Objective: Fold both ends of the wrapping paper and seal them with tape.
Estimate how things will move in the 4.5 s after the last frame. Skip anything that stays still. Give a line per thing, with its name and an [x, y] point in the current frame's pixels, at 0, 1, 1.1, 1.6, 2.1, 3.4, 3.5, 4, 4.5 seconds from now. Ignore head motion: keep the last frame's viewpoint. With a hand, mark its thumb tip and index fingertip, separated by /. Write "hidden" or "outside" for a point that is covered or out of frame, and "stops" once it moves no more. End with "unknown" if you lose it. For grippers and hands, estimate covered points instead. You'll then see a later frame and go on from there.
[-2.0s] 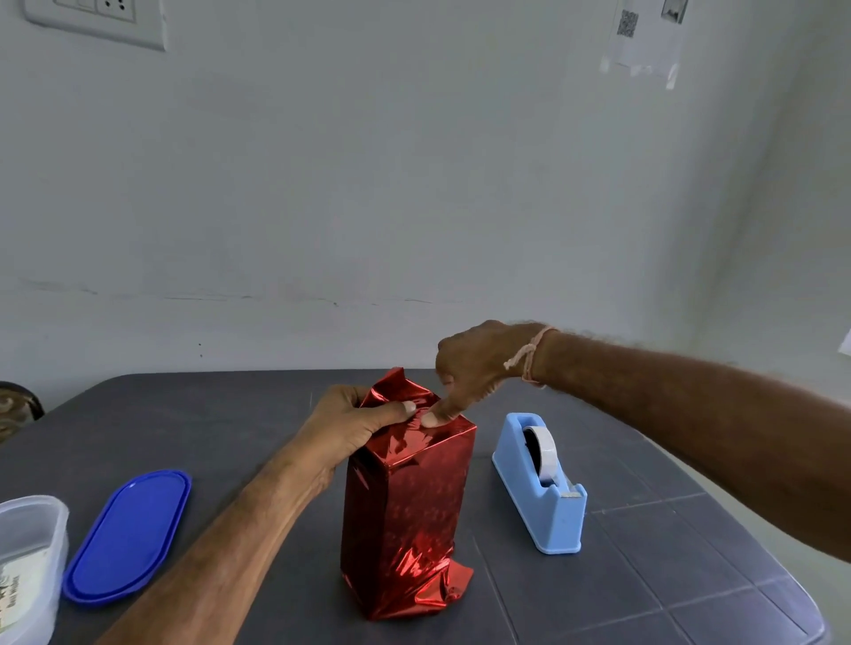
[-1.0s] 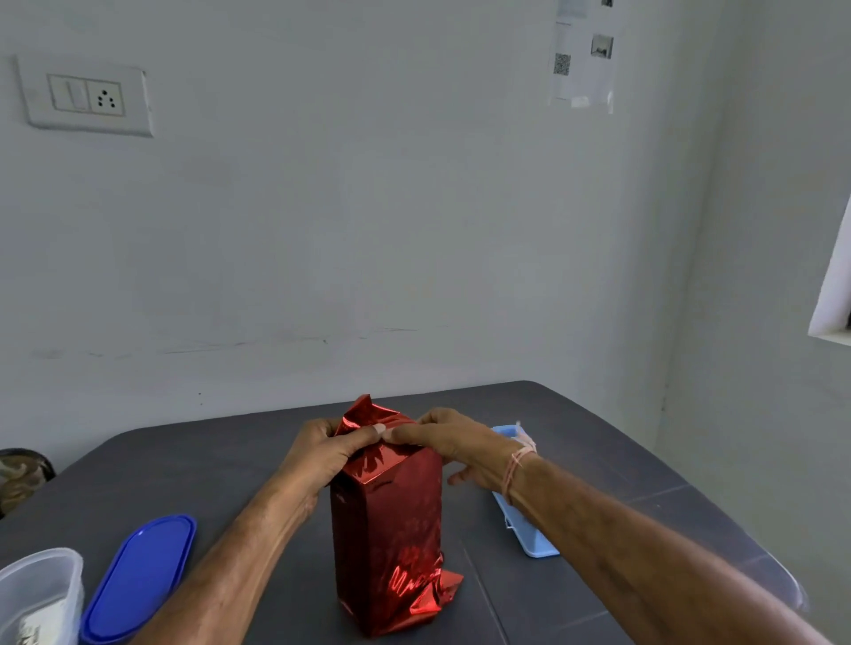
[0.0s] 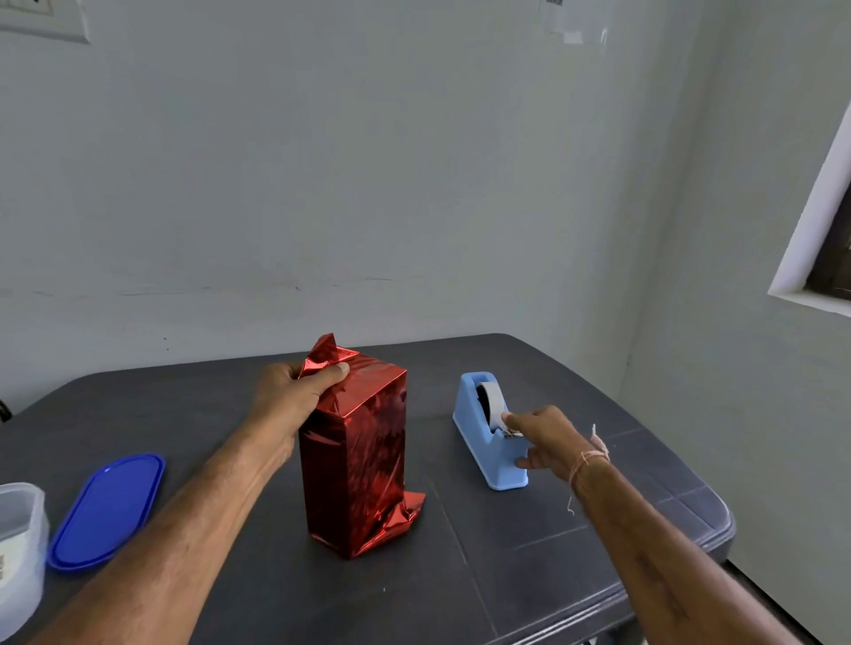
piece of clear tape: hidden [511, 437] [512, 440] [513, 450] [513, 471] [326, 382] [325, 387] [327, 400] hidden
right hand: [501, 422]/[514, 432] [514, 444]/[514, 457] [515, 446]/[511, 460] [512, 453]/[510, 467] [509, 475]/[506, 490] [319, 381]/[352, 388] [317, 387]/[352, 386] [315, 400]/[366, 387] [403, 328]/[408, 317]

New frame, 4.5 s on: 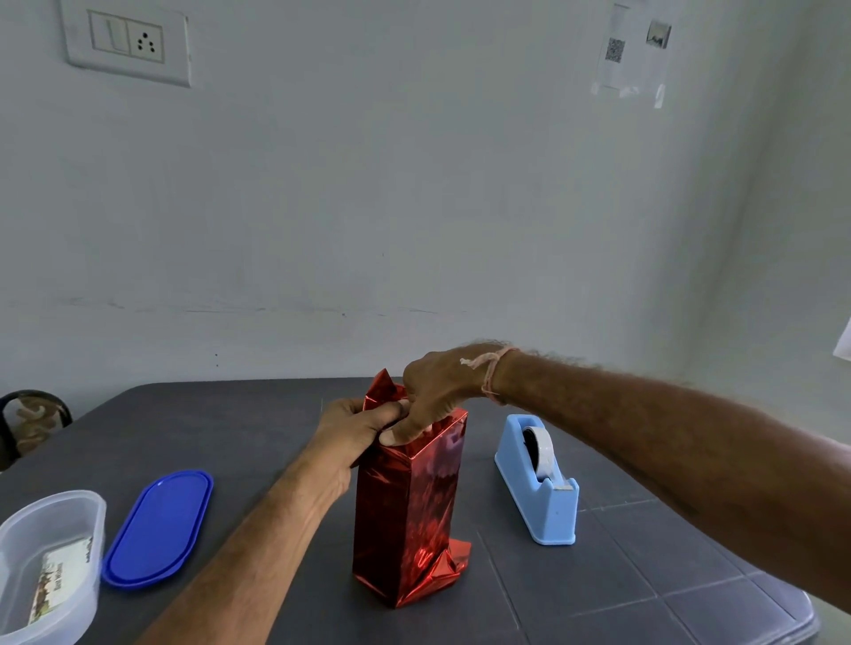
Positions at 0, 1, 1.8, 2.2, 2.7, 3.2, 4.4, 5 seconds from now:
box wrapped in red foil paper: [408, 503] [411, 503] [419, 497] [423, 498] [426, 490] [424, 490] [426, 505] [415, 512]
left hand: [411, 407]/[408, 418] [414, 405]/[408, 416] [428, 413]/[419, 420] [435, 411]/[425, 411] [433, 402]/[428, 413] [427, 410]/[425, 404] [428, 484]/[408, 404] [424, 470]/[398, 410]
right hand: [477, 372]/[478, 359] [393, 422]/[443, 411] [435, 418]/[432, 409] [427, 383]/[411, 359] [437, 325]/[423, 340] [413, 335]/[416, 350] [412, 363]/[427, 362] [418, 425]/[431, 426]

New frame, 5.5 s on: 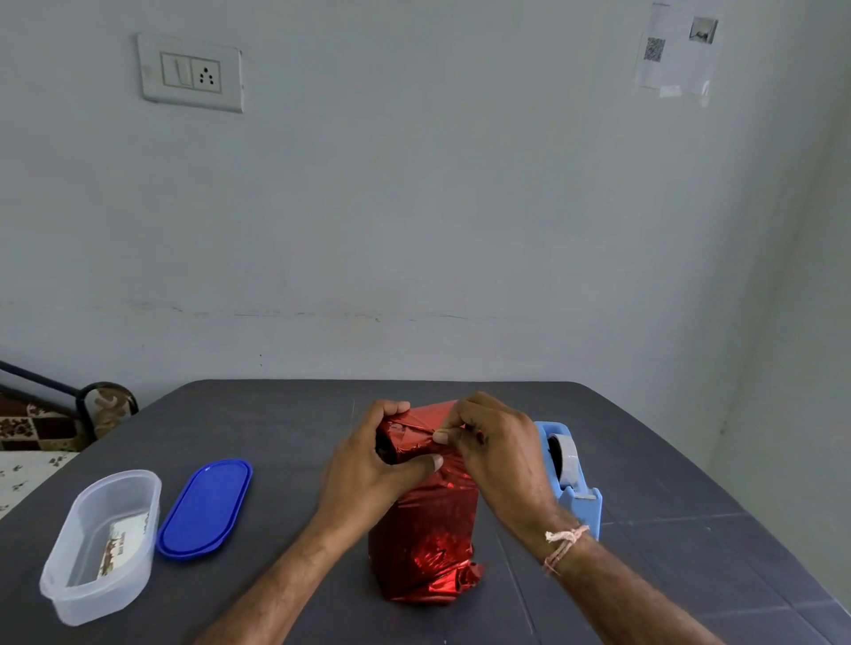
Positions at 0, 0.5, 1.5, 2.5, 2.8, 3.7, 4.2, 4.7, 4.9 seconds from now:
left hand: [442, 464]/[411, 409] [393, 399]/[414, 408] [426, 417]/[413, 408] stops
right hand: [449, 430]/[448, 437] [441, 428]/[443, 436] [437, 418]/[447, 421] [450, 421]/[453, 422] [550, 431]/[552, 434] [580, 478]/[583, 484] [585, 498]/[594, 512] [586, 512]/[584, 525] [583, 511]/[583, 524]

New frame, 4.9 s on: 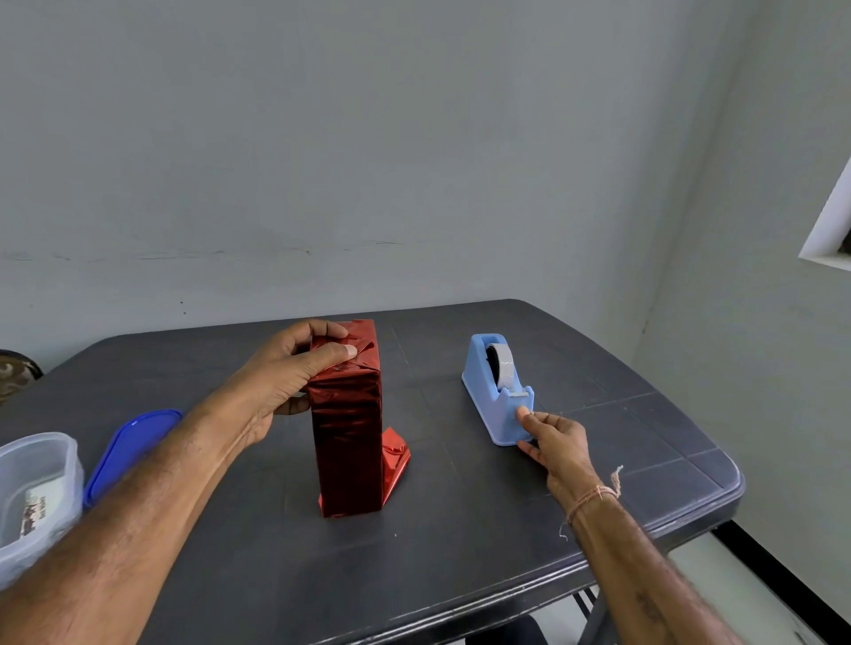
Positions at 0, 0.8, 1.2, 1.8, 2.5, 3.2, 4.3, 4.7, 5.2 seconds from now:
box wrapped in red foil paper: [348, 420] [347, 422] [345, 427] [343, 426] [347, 416] [348, 416] [354, 419] [364, 408] [351, 390]
piece of clear tape: [520, 407] [402, 322] [353, 322] [357, 341] [363, 342] [364, 341] [360, 336] [371, 327] hidden
left hand: [354, 342]/[349, 331] [354, 341]/[349, 331] [353, 341]/[348, 328] [354, 341]/[347, 329] [351, 342]/[345, 327] [353, 343]/[347, 327] [357, 333]/[337, 315] [339, 326]/[330, 344] [263, 323]/[319, 356]
right hand: [518, 409]/[518, 420] [406, 315]/[397, 333] [343, 318]/[367, 331] [350, 340]/[385, 350] [378, 413]/[385, 423] [378, 308]/[392, 329] [382, 350]/[368, 349] [412, 331]/[394, 369] [410, 336]/[381, 370]

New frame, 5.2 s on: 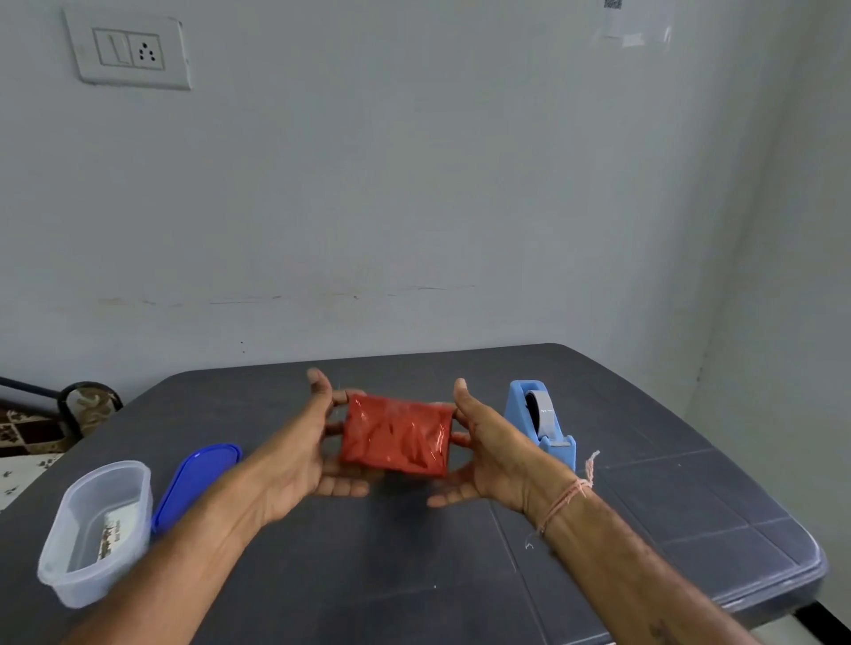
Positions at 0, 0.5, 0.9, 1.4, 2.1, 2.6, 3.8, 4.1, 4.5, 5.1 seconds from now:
box wrapped in red foil paper: [396, 435] [408, 444] [414, 443] [416, 454] [399, 437] [410, 444] [415, 449] [429, 446] [424, 451] [422, 446]
left hand: [321, 370]/[367, 401] [389, 492]/[381, 465] [395, 437]/[385, 408] [460, 367]/[439, 372] [432, 422]/[377, 378] [407, 428]/[383, 383] [413, 422]/[360, 332] [403, 367]/[374, 322] [455, 355]/[462, 331] [436, 297]/[440, 290]
right hand: [452, 384]/[424, 415] [426, 457]/[450, 410] [426, 423]/[438, 378] [422, 434]/[447, 390] [411, 473]/[414, 397] [400, 334]/[415, 350] [437, 360]/[438, 352] [457, 345]/[457, 318] [443, 420]/[480, 330] [441, 413]/[470, 338]

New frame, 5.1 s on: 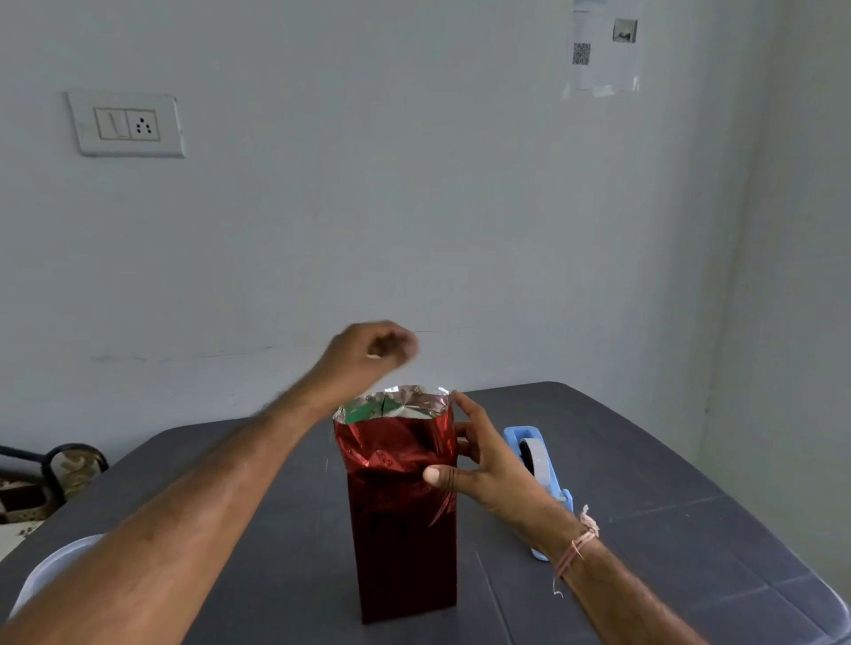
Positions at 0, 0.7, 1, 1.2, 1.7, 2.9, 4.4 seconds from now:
left hand: [413, 352]/[418, 344] [409, 483]/[388, 424] [395, 480]/[378, 414] [395, 478]/[385, 425] [393, 475]/[368, 409] [396, 479]/[366, 406] [393, 494]/[380, 420]
right hand: [420, 476]/[451, 391] [425, 494]/[449, 422] [425, 490]/[436, 417] [425, 475]/[440, 406] [361, 427]/[380, 427] [390, 460]/[375, 407] [433, 484]/[423, 452]

